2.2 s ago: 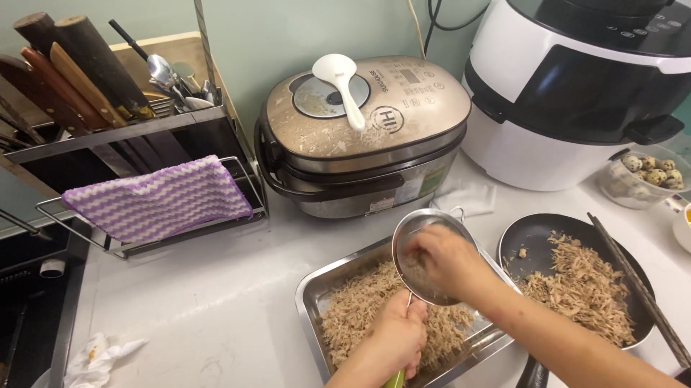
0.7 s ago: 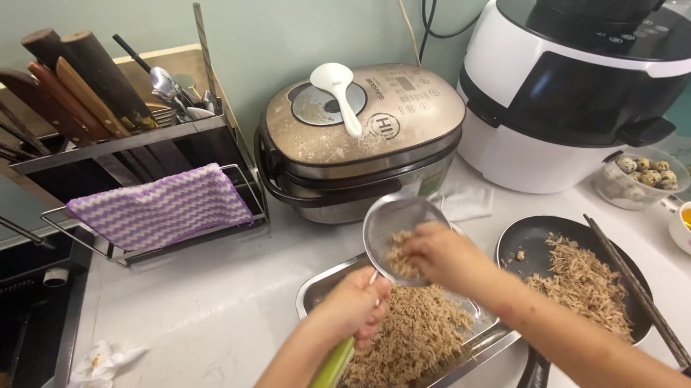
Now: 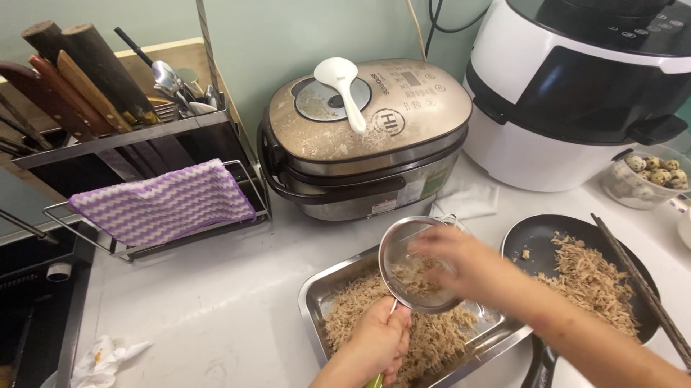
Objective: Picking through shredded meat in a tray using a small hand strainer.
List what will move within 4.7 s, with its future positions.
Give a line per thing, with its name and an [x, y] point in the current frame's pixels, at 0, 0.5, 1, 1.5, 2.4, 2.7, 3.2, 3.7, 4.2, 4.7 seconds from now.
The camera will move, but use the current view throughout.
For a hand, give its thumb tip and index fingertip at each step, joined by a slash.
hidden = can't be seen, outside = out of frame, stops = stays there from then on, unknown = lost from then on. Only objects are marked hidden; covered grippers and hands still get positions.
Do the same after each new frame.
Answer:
small mesh strainer with green handle: [423, 264] [426, 264] [423, 262] [418, 258] [425, 251] [441, 253] [438, 238] [424, 242] [434, 257] [434, 260]
small clump of shredded meat: [417, 275] [420, 277] [411, 274] [405, 264] [424, 264] [424, 268] [423, 262] [422, 256] [425, 266] [427, 274]
left hand: [407, 311]/[408, 325] [410, 306]/[414, 316] [410, 311]/[417, 317] [405, 301]/[409, 315] [413, 297]/[416, 309] [427, 300]/[431, 312] [424, 287]/[429, 300] [407, 285]/[408, 300] [418, 301]/[422, 315] [419, 304]/[422, 316]
right hand: [426, 267]/[412, 244] [430, 268]/[424, 270] [428, 286]/[422, 289] [427, 281]/[413, 277] [434, 254]/[427, 254] [418, 262]/[408, 256] [421, 261]/[419, 261] [434, 253]/[412, 228] [440, 261]/[429, 254] [436, 280]/[435, 278]

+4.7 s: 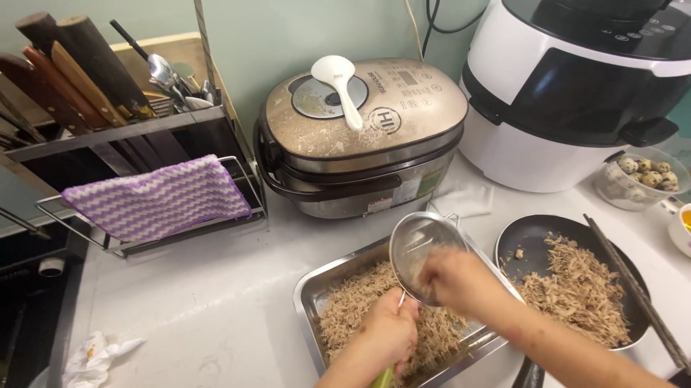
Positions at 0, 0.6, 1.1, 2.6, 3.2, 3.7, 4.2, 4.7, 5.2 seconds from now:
small mesh strainer with green handle: [430, 259] [423, 255] [432, 259] [448, 261] [436, 263] [426, 256] [421, 253] [421, 254] [454, 252]
small clump of shredded meat: [422, 273] [419, 269] [426, 273] [435, 276] [430, 272] [415, 260] [410, 261] [416, 261] [451, 310]
left hand: [414, 302]/[417, 314] [407, 299]/[411, 313] [416, 303]/[419, 314] [436, 309]/[441, 319] [423, 311]/[425, 322] [410, 305]/[419, 308] [406, 301]/[412, 310] [408, 304]/[410, 317] [404, 294]/[399, 290]
right hand: [431, 278]/[430, 276] [437, 256]/[423, 242] [440, 260]/[437, 264] [425, 263]/[421, 261] [435, 253]/[435, 254] [429, 290]/[416, 281] [438, 277]/[436, 283] [439, 277]/[437, 279] [463, 275]/[438, 263]

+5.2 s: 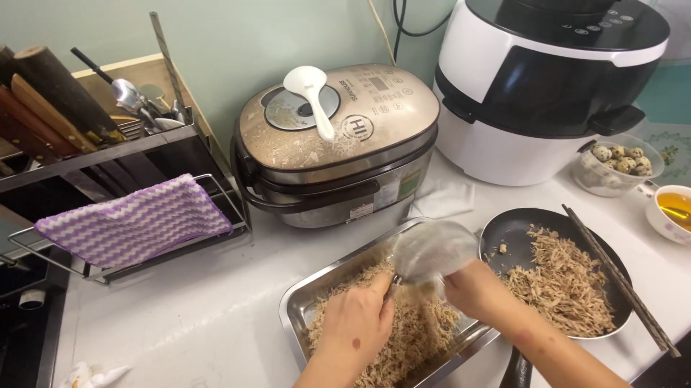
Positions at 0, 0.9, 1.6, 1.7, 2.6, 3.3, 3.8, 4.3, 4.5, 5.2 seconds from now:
small mesh strainer with green handle: [434, 251] [421, 240] [465, 263] [459, 262] [413, 254] [403, 248] [415, 255] [412, 259] [413, 250] [402, 257]
pinch of shredded meat: hidden [528, 281] [513, 248] [453, 265] [407, 264] [396, 256] [408, 264] [407, 270] [400, 268] [400, 257]
left hand: [387, 296]/[383, 293] [402, 288]/[410, 300] [444, 303]/[451, 312] [439, 306]/[448, 312] [399, 302]/[406, 301] [386, 291]/[393, 291] [396, 303]/[401, 304] [402, 305]/[407, 298] [398, 299]/[403, 300] [385, 302]/[394, 297]
right hand: [446, 273]/[420, 263] [517, 277]/[510, 256] [510, 253]/[502, 248] [472, 251]/[456, 243] [394, 258]/[400, 253] [399, 276]/[399, 272] [411, 255]/[393, 240] [418, 270]/[415, 266] [405, 268]/[395, 266] [418, 271]/[417, 272]

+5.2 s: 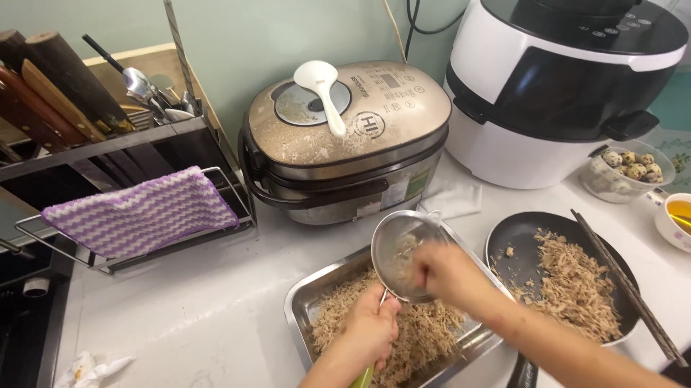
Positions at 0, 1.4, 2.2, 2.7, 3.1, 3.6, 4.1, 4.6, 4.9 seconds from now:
small mesh strainer with green handle: [411, 257] [408, 257] [417, 260] [428, 265] [424, 261] [424, 261] [423, 258] [417, 253] [418, 256]
pinch of shredded meat: [408, 257] [402, 274] [402, 274] [413, 275] [414, 276] [414, 278] [415, 277] [407, 271] [413, 272]
left hand: [393, 302]/[401, 297] [394, 304]/[400, 307] [407, 309]/[411, 307] [414, 315]/[420, 316] [411, 309]/[415, 309] [410, 312]/[414, 309] [411, 312]/[416, 309] [400, 306]/[404, 311] [404, 307]/[408, 311]
right hand: [426, 271]/[426, 272] [419, 274]/[411, 273] [404, 284]/[409, 278] [416, 275]/[418, 276] [415, 272]/[411, 273] [406, 262]/[406, 262] [412, 254]/[411, 257] [415, 285]/[402, 259] [420, 262]/[410, 259]

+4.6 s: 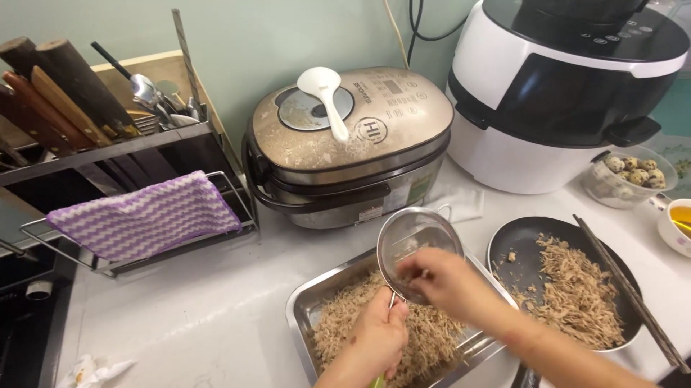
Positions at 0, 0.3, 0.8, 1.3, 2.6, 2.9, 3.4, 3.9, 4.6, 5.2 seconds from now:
small mesh strainer with green handle: [420, 255] [422, 258] [428, 265] [414, 254] [426, 267] [428, 266] [429, 267] [428, 258] [426, 264] [416, 261]
pinch of shredded meat: [410, 273] [416, 274] [425, 276] [410, 263] [423, 283] [419, 282] [419, 279] [415, 274] [421, 279] [408, 275]
left hand: [403, 308]/[407, 313] [407, 309]/[411, 313] [417, 314]/[423, 308] [399, 303]/[405, 304] [415, 317]/[418, 310] [414, 312]/[414, 308] [417, 315]/[419, 316] [419, 313]/[422, 309] [414, 314]/[417, 309] [404, 309]/[404, 312]
right hand: [418, 287]/[405, 261] [424, 265]/[413, 261] [420, 258]/[416, 254] [420, 289]/[408, 270] [432, 265]/[425, 261] [422, 262]/[414, 261] [421, 258]/[412, 253] [407, 274]/[395, 263] [425, 263]/[425, 262] [431, 267]/[426, 269]

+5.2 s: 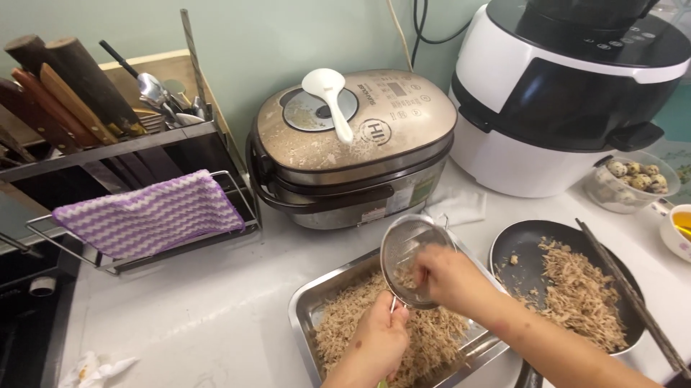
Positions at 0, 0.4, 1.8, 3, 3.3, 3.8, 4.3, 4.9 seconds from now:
small mesh strainer with green handle: [418, 262] [416, 261] [417, 262] [419, 253] [426, 258] [446, 262] [426, 255] [411, 248]
pinch of shredded meat: [409, 276] [405, 271] [408, 272] [412, 261] [416, 281] hidden hidden hidden
left hand: [406, 310]/[405, 313] [404, 311]/[408, 316] [402, 309]/[402, 304] [399, 306]/[393, 308] [400, 309]/[391, 312] [392, 304]/[388, 295] [383, 303]/[375, 297] [388, 299]/[374, 300]
right hand: [433, 268]/[428, 270] [419, 275]/[404, 255] [422, 292]/[424, 294] [437, 257]/[417, 248] [431, 284]/[412, 278] [470, 277]/[466, 276] [453, 272]/[442, 265] [438, 286]/[425, 278]

